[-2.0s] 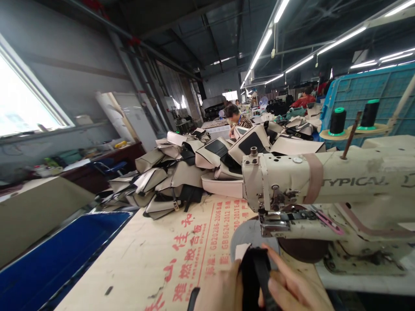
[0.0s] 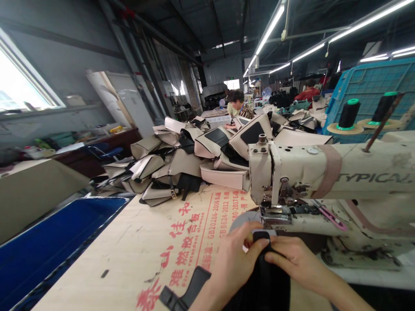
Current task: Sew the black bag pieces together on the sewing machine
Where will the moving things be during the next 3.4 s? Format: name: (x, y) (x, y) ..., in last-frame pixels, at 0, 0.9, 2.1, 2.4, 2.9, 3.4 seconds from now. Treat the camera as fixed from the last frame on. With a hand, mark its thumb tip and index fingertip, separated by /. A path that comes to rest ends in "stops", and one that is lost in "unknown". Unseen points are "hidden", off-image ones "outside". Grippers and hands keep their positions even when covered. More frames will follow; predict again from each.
black and beige bag with buckle strap: (256, 283) (263, 273) (229, 281) (235, 266) (236, 236) (230, 230)
left hand: (262, 241)/(262, 234) (252, 241)/(259, 243) (238, 251)/(249, 241) (243, 227)/(238, 239) unknown
right hand: (265, 258)/(267, 266) (267, 243)/(261, 240) (259, 240)/(259, 252) (259, 235)/(257, 248) (264, 218)/(253, 222) (263, 216)/(254, 220)

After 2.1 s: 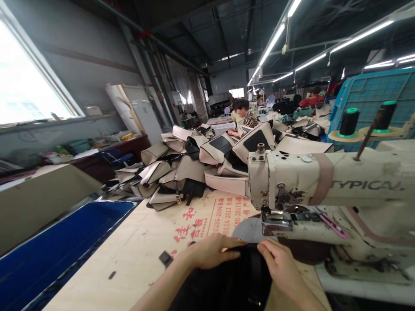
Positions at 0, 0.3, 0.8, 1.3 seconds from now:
black and beige bag with buckle strap: (230, 281) (237, 267) (238, 239) (233, 233)
left hand: (239, 253)/(251, 244) (245, 230)/(241, 242) unknown
right hand: (260, 243)/(260, 255) (260, 238)/(258, 252) (266, 223)/(255, 226) (265, 220)/(256, 224)

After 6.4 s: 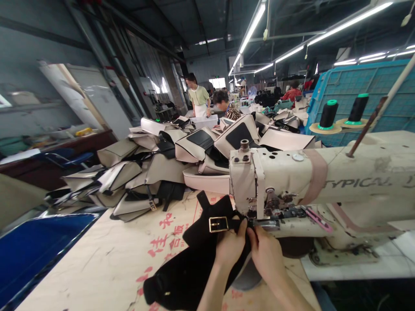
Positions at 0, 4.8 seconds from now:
black and beige bag with buckle strap: (198, 257) (144, 284)
left hand: (244, 224)/(245, 222) (195, 242)/(196, 241)
right hand: (251, 230)/(250, 236) (248, 255)/(258, 223)

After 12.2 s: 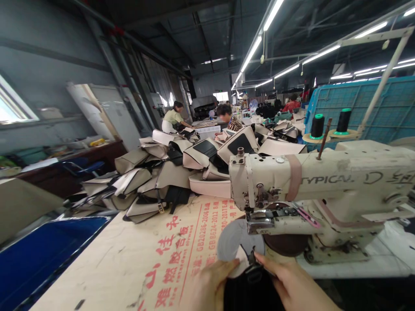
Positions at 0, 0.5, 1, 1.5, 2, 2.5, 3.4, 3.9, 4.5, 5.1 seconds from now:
black and beige bag with buckle strap: (250, 287) (243, 286) (247, 272) (248, 272) (251, 275) (252, 273) (249, 273) (248, 269) (247, 294) (249, 291)
left hand: (226, 282)/(246, 266) (235, 265)/(250, 253) (245, 259)/(248, 249) (239, 250)/(250, 239) (240, 247)/(255, 240) (243, 247)/(246, 245) (239, 244)/(250, 237) (241, 242)/(249, 243) (231, 276)/(251, 265) (240, 265)/(249, 249)
right hand: (279, 281)/(256, 257) (258, 263)/(246, 250) (258, 254)/(247, 249) (256, 254)/(257, 263) (260, 251)/(254, 240) (266, 253)/(254, 243) (259, 253)/(248, 241) (256, 246)/(248, 245) (251, 259)/(244, 264) (256, 254)/(251, 259)

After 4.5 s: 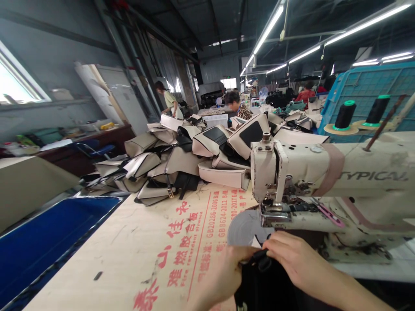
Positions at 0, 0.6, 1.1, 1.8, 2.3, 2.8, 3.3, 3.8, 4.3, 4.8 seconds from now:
black and beige bag with buckle strap: (266, 287) (268, 285) (274, 276) (272, 295) (278, 296) (278, 292) (275, 287) (275, 285) (275, 284) (280, 287)
left hand: (246, 266)/(268, 258) (259, 257)/(267, 241) (261, 256)/(268, 243) (257, 304)/(283, 302) (258, 294)/(279, 285) (262, 279)/(266, 269) (262, 266)/(271, 253) (264, 260)/(272, 257) (263, 250)/(268, 257) (262, 249)/(266, 243)
right hand: (271, 252)/(262, 256) (275, 247)/(269, 251) (276, 245)/(267, 246) (281, 293)/(263, 286) (290, 280)/(268, 274) (281, 274)/(271, 276) (281, 269)/(277, 274) (281, 261)/(269, 252) (276, 255)/(270, 256) (279, 250)/(270, 249)

